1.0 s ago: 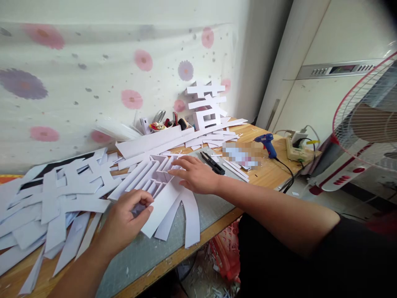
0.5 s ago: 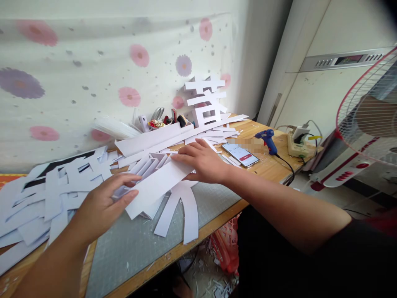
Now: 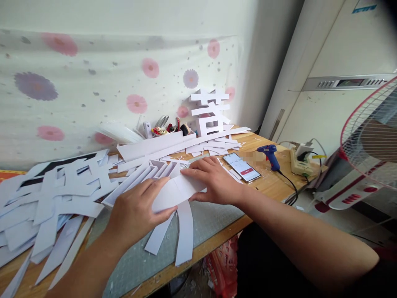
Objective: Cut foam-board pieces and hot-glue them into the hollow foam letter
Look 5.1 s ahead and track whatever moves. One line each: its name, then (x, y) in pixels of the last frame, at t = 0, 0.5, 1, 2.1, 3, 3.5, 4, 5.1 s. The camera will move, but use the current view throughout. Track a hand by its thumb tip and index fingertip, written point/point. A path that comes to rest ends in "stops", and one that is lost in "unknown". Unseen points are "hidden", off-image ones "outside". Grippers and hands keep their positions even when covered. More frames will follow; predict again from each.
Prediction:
white rectangular foam-board piece: (171, 194) (147, 186) (163, 190) (173, 211) (167, 200) (168, 201) (169, 203) (175, 211)
short white foam-board offcut: (195, 181) (198, 156) (196, 159) stops
black utility knife: (211, 180) (211, 180) (211, 175) (187, 183) (188, 202) (185, 204) (184, 206) (184, 199)
left hand: (172, 201)/(169, 179) (160, 189)/(148, 171) (167, 196)/(156, 177) (175, 206)/(186, 193) (181, 208)/(175, 191) (181, 209)/(175, 195) (181, 212)/(173, 201) (186, 220)/(180, 201)
right hand: (189, 202)/(182, 173) (192, 171)/(195, 149) (201, 166)/(203, 159) (187, 196)/(189, 188) (193, 203)/(195, 203) (191, 202)/(194, 202) (188, 201)/(193, 202) (189, 196)/(190, 195)

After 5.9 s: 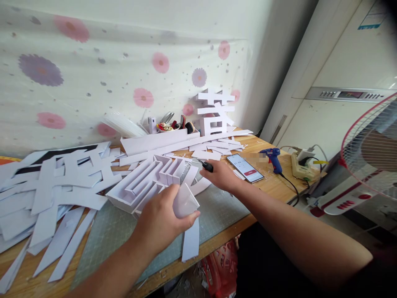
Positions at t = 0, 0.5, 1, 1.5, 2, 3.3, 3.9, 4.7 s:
white rectangular foam-board piece: (185, 202) (181, 195) (180, 194) (181, 195) (182, 194) (160, 200) (165, 223) (161, 223)
black utility knife: (207, 166) (198, 186) (198, 186) (210, 162) (197, 180) (216, 173) stops
left hand: (194, 210)/(182, 200) (183, 204)/(177, 180) (179, 204)/(173, 175) (181, 204)/(173, 177) (181, 206)/(175, 177) (170, 184)/(175, 183) (173, 204)/(168, 211) (167, 205)/(162, 215)
right hand: (201, 171)/(206, 175) (187, 195)/(191, 192) (197, 185)/(196, 185) (209, 167)/(207, 167) (188, 188)/(194, 191) (179, 198)/(169, 180) (175, 203)/(175, 200) (171, 204)/(170, 200)

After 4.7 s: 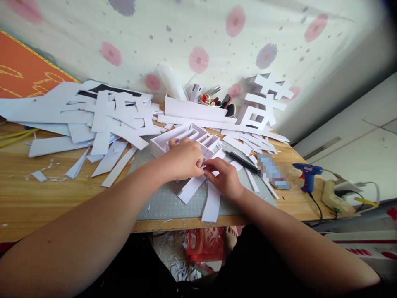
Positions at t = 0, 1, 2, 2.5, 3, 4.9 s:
white rectangular foam-board piece: (191, 182) (188, 182) (189, 182) (187, 182) (189, 180) (200, 180)
left hand: (201, 169)/(195, 175) (198, 169)/(193, 174) (196, 168)/(192, 173) (197, 167)/(191, 172) (199, 170)/(193, 174) (189, 186)/(203, 167)
right hand: (203, 170)/(202, 167) (202, 171)/(204, 172) (201, 170)/(204, 173) (201, 170)/(205, 173) (202, 172)/(203, 168) (222, 154)/(220, 159)

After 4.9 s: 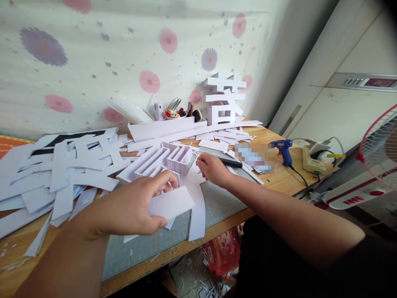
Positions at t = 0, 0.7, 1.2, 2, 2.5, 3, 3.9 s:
white rectangular foam-board piece: (172, 204) (174, 169) (173, 167) (173, 169) (174, 168) (174, 169) (126, 153)
left hand: (162, 215)/(173, 188) (171, 176)/(173, 164) (170, 173)/(171, 162) (171, 175)/(172, 164) (172, 175)/(172, 164) (171, 177)/(171, 164) (127, 148)/(125, 143)
right hand: (196, 164)/(195, 170) (177, 179)/(180, 180) (177, 178)/(181, 179) (188, 177)/(183, 179) (186, 177)/(183, 182) (184, 182)/(180, 186) (183, 153)/(179, 153)

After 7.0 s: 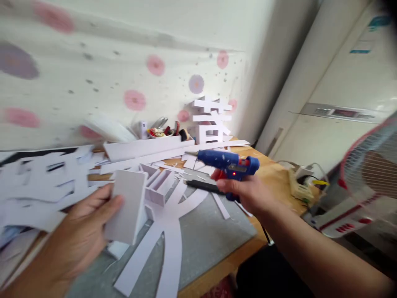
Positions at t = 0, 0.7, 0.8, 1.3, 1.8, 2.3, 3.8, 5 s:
white rectangular foam-board piece: hidden (136, 217) (137, 216) (135, 218) (133, 218) (130, 214) (121, 206) (79, 224)
blue hot glue gun: (227, 164) (201, 194) (201, 195) (202, 195) (200, 199) (197, 204) (192, 216) (202, 215)
right hand: (219, 183)/(218, 176) (188, 213)/(194, 212) (188, 214)/(194, 214) (189, 212)/(198, 212) (187, 217)/(196, 216) (186, 225)/(193, 222) (183, 238)/(194, 232) (185, 236)/(191, 232)

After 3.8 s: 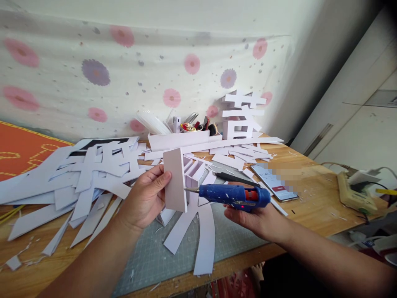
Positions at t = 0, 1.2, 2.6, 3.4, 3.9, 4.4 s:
white rectangular foam-board piece: (175, 180) (152, 186) (174, 207) stops
blue hot glue gun: (234, 195) (246, 195) (238, 187) stops
left hand: (174, 171)/(177, 165) (171, 181)/(174, 176) (191, 195)/(196, 198) stops
right hand: (225, 213)/(234, 210) (228, 211)/(233, 209) (227, 200)/(233, 201) (230, 198)/(240, 198) (230, 199)/(236, 199) (230, 199)/(240, 200)

